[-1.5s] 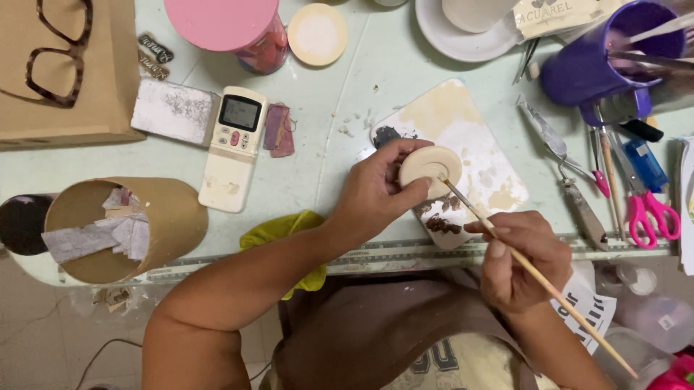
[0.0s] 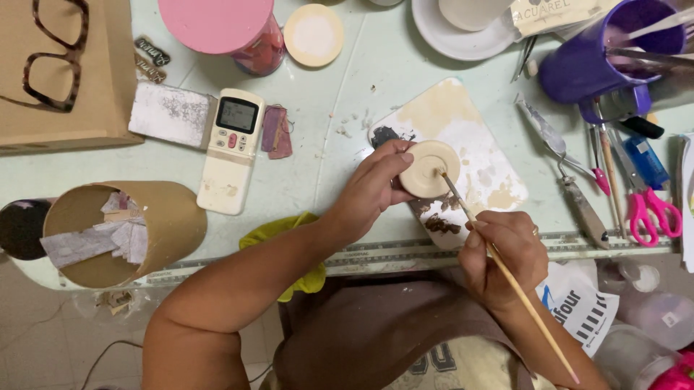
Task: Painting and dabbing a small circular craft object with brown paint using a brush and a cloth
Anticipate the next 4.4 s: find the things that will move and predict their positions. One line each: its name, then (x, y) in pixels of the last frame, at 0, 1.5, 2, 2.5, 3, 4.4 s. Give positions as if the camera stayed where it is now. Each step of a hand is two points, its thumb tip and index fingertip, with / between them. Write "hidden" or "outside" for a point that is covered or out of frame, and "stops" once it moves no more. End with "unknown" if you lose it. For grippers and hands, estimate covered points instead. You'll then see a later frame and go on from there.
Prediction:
long wooden paintbrush: (510, 276) (496, 262) (521, 281) (499, 268) (516, 274) (512, 280)
left hand: (410, 152)/(423, 148) (407, 150)/(425, 145) (420, 173)/(423, 145) (421, 174)/(416, 143) (421, 174)/(412, 144) (422, 176)/(408, 144)
right hand: (471, 231)/(478, 230) (461, 224)/(459, 219) (475, 238)/(473, 233) (463, 229)/(463, 229) (469, 233)/(469, 232) (474, 236)/(469, 233)

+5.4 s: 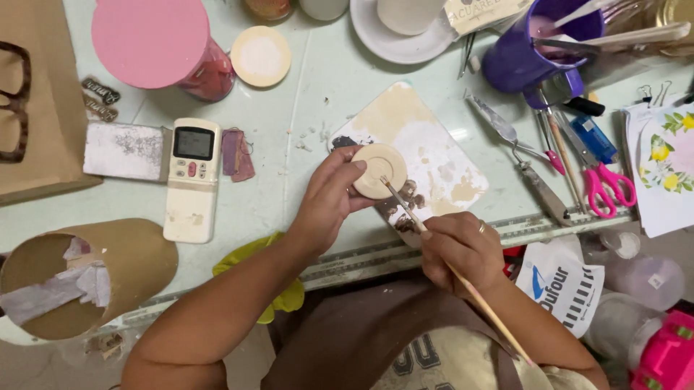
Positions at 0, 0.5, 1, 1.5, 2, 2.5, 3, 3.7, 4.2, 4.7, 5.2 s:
long wooden paintbrush: (459, 273) (525, 234) (606, 166) (599, 167) (620, 250) (536, 246) (626, 206) (580, 181) (592, 200) (480, 207) (589, 177)
pink-handled metal nippers: (539, 153) (539, 153) (539, 153) (553, 150) (556, 222) (478, 230) (568, 159) (519, 161) (523, 168) (533, 166) (527, 158)
left hand: (361, 163)/(369, 153) (357, 163)/(369, 152) (362, 163)/(373, 153) (365, 166)/(374, 159) (365, 167)/(377, 157) (365, 165)/(378, 156) (360, 161)/(373, 154) (375, 177)/(376, 155) (369, 174)/(375, 156) (363, 166)/(372, 147) (363, 167)/(377, 152)
right hand: (422, 246)/(422, 241) (494, 243)/(493, 222) (558, 159)/(563, 146) (565, 159)/(568, 152) (564, 205)/(562, 214) (473, 221)/(496, 236) (573, 171)/(585, 186) (528, 167)/(543, 170) (539, 179)/(550, 174) (446, 227)/(440, 193) (535, 172)/(547, 160)

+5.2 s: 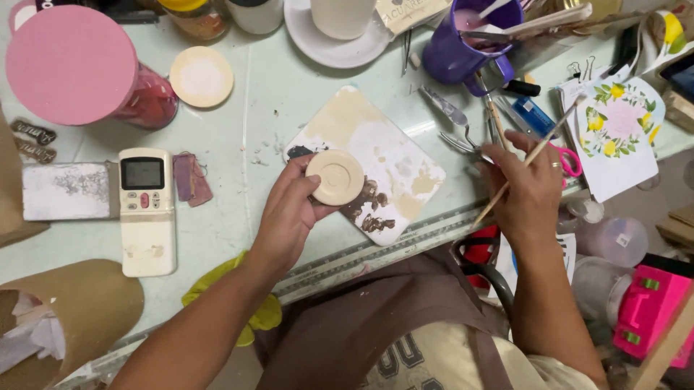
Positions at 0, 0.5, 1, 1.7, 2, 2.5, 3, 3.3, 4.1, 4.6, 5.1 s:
small round beige disc: (335, 178) (339, 178) (338, 177) (335, 178) (329, 176) (330, 178) (347, 182) (351, 188) (340, 179) (337, 181) (321, 184)
long wooden paintbrush: (529, 159) (534, 209) (434, 238) (439, 230) (521, 181) (511, 166) (516, 250) (523, 244) (478, 235) (449, 269) (483, 181)
pink-handled metal nippers: (471, 149) (480, 180) (381, 223) (391, 212) (477, 156) (470, 154) (476, 162) stops
metal palette knife: (467, 135) (468, 152) stops
left hand: (315, 179)/(328, 162) (318, 180)/(329, 166) (315, 181)/(327, 163) (313, 182)/(326, 165) (337, 205)/(311, 156) (342, 213)/(312, 151) (354, 218)/(336, 160) (352, 225)/(341, 162) (315, 192)/(356, 167) (316, 196)/(352, 174) (336, 233)/(293, 155)
right hand: (482, 161)/(490, 148) (489, 191)/(498, 187) (384, 223)/(395, 228) (394, 210)/(403, 219) (480, 163)/(490, 171) (459, 174)/(482, 158) (486, 224)/(491, 213) (458, 227)/(455, 222) (444, 219)/(434, 204) (407, 253)/(399, 240) (479, 184)/(462, 194)

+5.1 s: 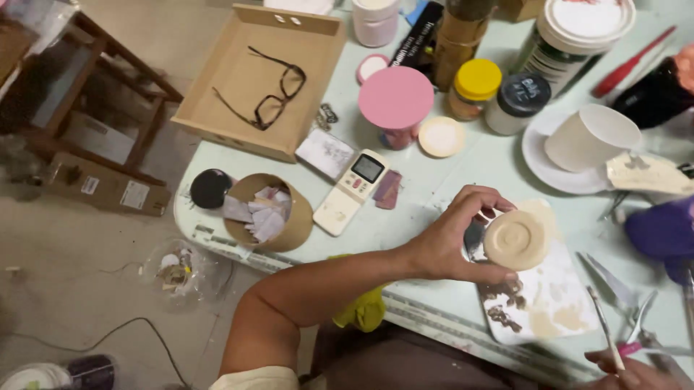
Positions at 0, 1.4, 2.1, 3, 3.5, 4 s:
small round beige disc: (516, 239) outside outside outside outside hidden
long wooden paintbrush: (618, 363) (594, 378) (582, 357) (592, 358) (596, 360) (602, 376)
left hand: (506, 278)/(506, 210) outside outside outside outside unknown
right hand: (612, 362)/(583, 360) (581, 367)/(586, 355) (578, 355)/(582, 346) (586, 359)/(590, 349) (590, 361)/(589, 350) (589, 369)/(590, 353)

